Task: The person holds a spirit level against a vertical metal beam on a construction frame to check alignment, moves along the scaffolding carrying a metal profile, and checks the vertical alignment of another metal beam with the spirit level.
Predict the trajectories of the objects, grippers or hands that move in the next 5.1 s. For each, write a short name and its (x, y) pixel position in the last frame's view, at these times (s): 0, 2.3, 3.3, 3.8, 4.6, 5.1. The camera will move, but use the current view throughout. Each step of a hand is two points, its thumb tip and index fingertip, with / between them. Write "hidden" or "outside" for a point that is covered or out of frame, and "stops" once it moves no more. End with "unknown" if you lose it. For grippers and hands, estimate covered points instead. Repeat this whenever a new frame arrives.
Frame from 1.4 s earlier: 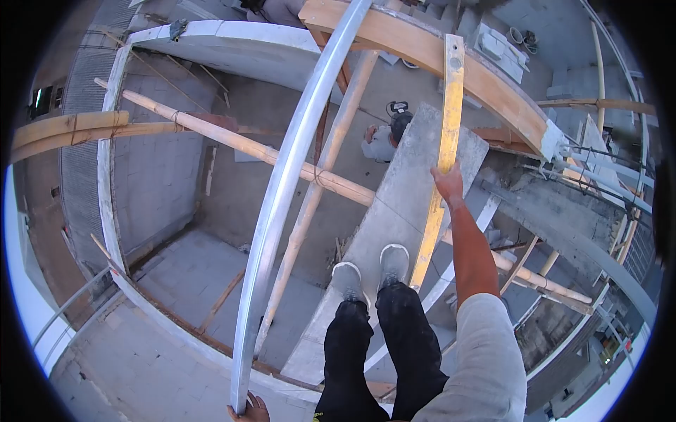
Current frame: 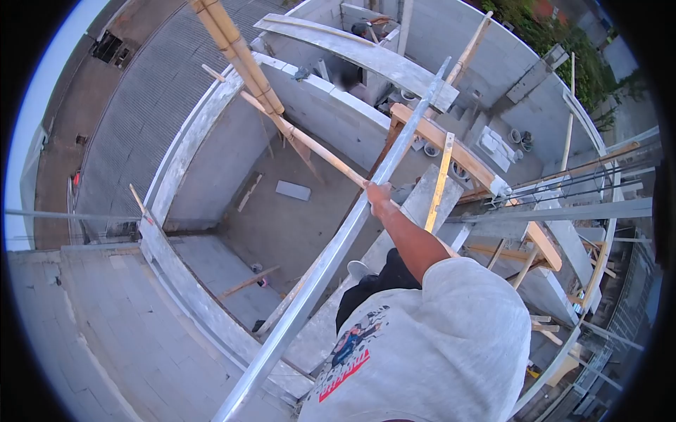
silver metal profile: (343, 237) hidden (328, 246) (337, 255) (326, 268) (321, 279)

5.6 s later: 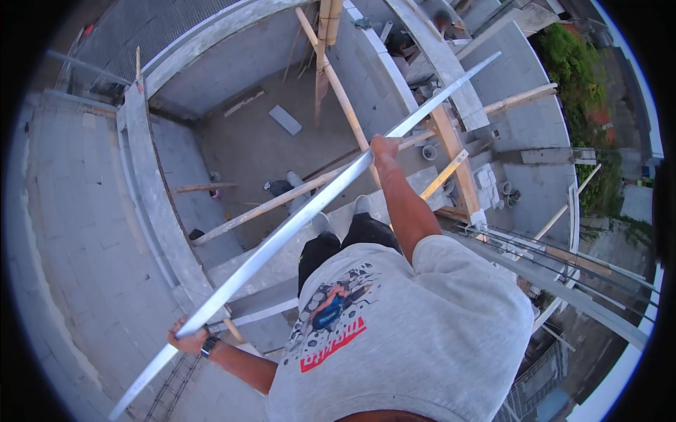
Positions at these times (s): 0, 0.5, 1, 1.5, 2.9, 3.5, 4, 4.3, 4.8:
silver metal profile: (306, 214) (298, 219) (301, 216) (308, 206) (386, 204) (402, 196) (410, 188) (418, 170) (456, 182)
left hand: (166, 332)/(175, 333) (164, 343)/(171, 346) (145, 349)/(150, 350) (148, 348)/(150, 343) (370, 219)/(380, 192) (388, 207)/(404, 196) (405, 224)/(407, 186) (416, 197)/(414, 168) (453, 224)/(460, 181)
right hand: (375, 138)/(393, 140) (357, 149)/(373, 154) (360, 147)/(374, 155) (377, 138)/(379, 143) (423, 139)/(419, 144) (439, 144)/(429, 144) (447, 135)/(435, 135) (439, 136)/(431, 136) (468, 144)/(456, 145)

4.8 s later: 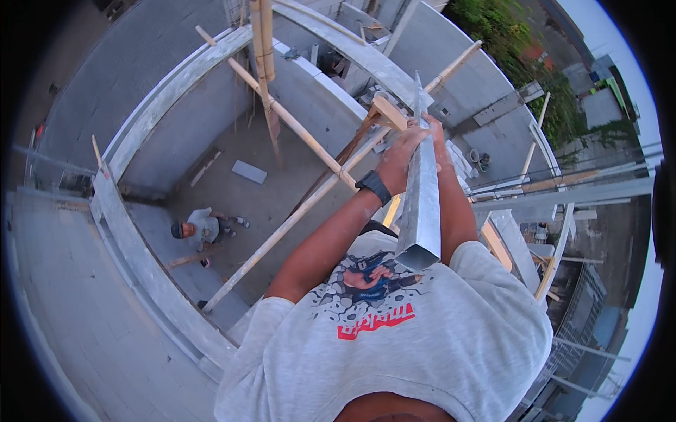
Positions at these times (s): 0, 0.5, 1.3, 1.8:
silver metal profile: (424, 142) (351, 141) (279, 176) (273, 237)
left hand: (437, 170)/(426, 132) (306, 224)/(295, 190) (175, 253)/(181, 245) unknown
right hand: (421, 112)/(411, 117) (384, 116)/(374, 128) (259, 210)/(260, 209) (369, 140)/(363, 120)

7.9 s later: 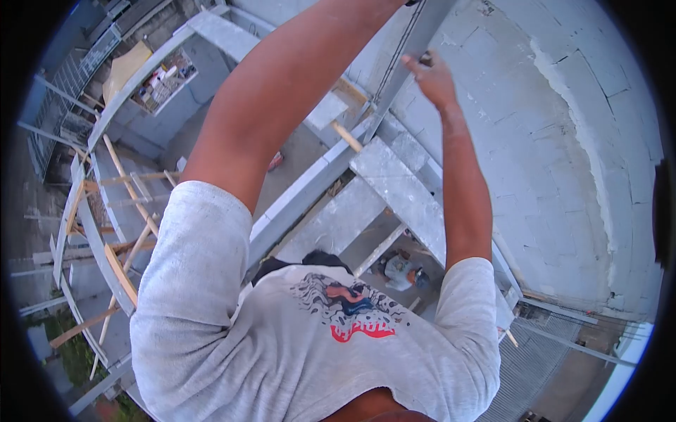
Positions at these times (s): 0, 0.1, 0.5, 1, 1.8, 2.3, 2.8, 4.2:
silver metal profile: hidden (418, 55) (472, 18) (427, 65) (409, 84) (319, 148) stops
yellow spirit level: hidden hidden hidden (222, 329) (222, 329) (222, 329) (231, 321) (492, 234)

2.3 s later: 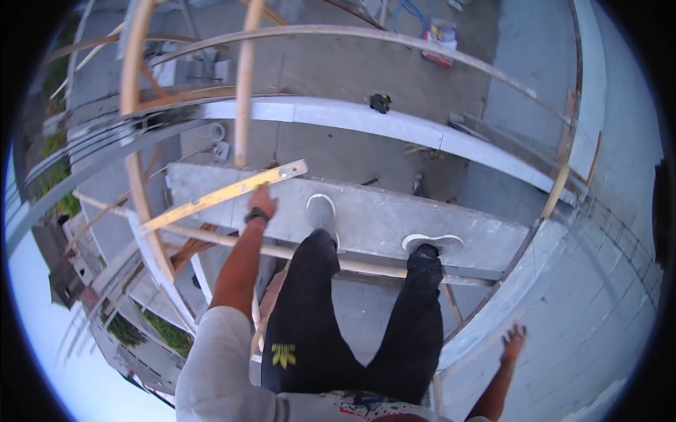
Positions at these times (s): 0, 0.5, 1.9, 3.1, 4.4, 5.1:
silver metal profile: (602, 264) (602, 264) (602, 264) (653, 201) (653, 201) (636, 218)
yellow spirit level: (227, 194) (245, 201) outside (594, 391) (608, 365) (614, 360)
right hand: (513, 330)/(522, 324) (455, 305)/(463, 302) outside (593, 377)/(594, 374) (606, 351)/(609, 346) (613, 344)/(613, 336)

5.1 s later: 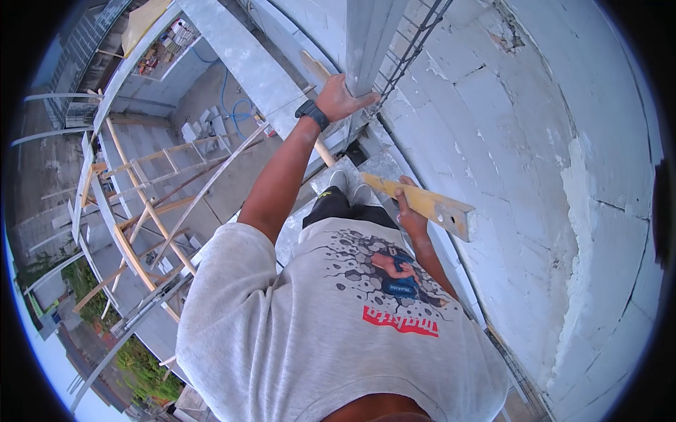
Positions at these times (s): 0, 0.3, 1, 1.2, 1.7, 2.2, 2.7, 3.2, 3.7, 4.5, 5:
silver metal profile: (362, 63) (368, 65) (368, 54) (365, 64) (314, 88) (308, 103) (326, 96) (329, 90) (339, 69) (350, 51) (352, 50)
yellow spirit level: (418, 200) (412, 196) (405, 195) (402, 194) (397, 203) (397, 199) (402, 205) (401, 202) (404, 203) (408, 213) (408, 215)
left hand: (376, 99)/(368, 90) (379, 97)/(371, 89) (383, 89)/(373, 83) (384, 94)/(374, 89) (358, 111)/(352, 104) (355, 117)/(347, 109) (370, 116)/(363, 110) (374, 112)/(366, 104) (375, 103)/(370, 96) (378, 91)/(371, 88) (379, 87)/(373, 84)
right hand: (397, 191)/(402, 181) (393, 188)/(399, 179) (390, 184)/(397, 176) (385, 184)/(393, 177) (385, 191)/(393, 186) (384, 190)/(393, 183) (391, 192)/(399, 188) (387, 192)/(397, 185) (393, 192)/(399, 188) (395, 202)/(402, 197) (395, 203)/(402, 198)

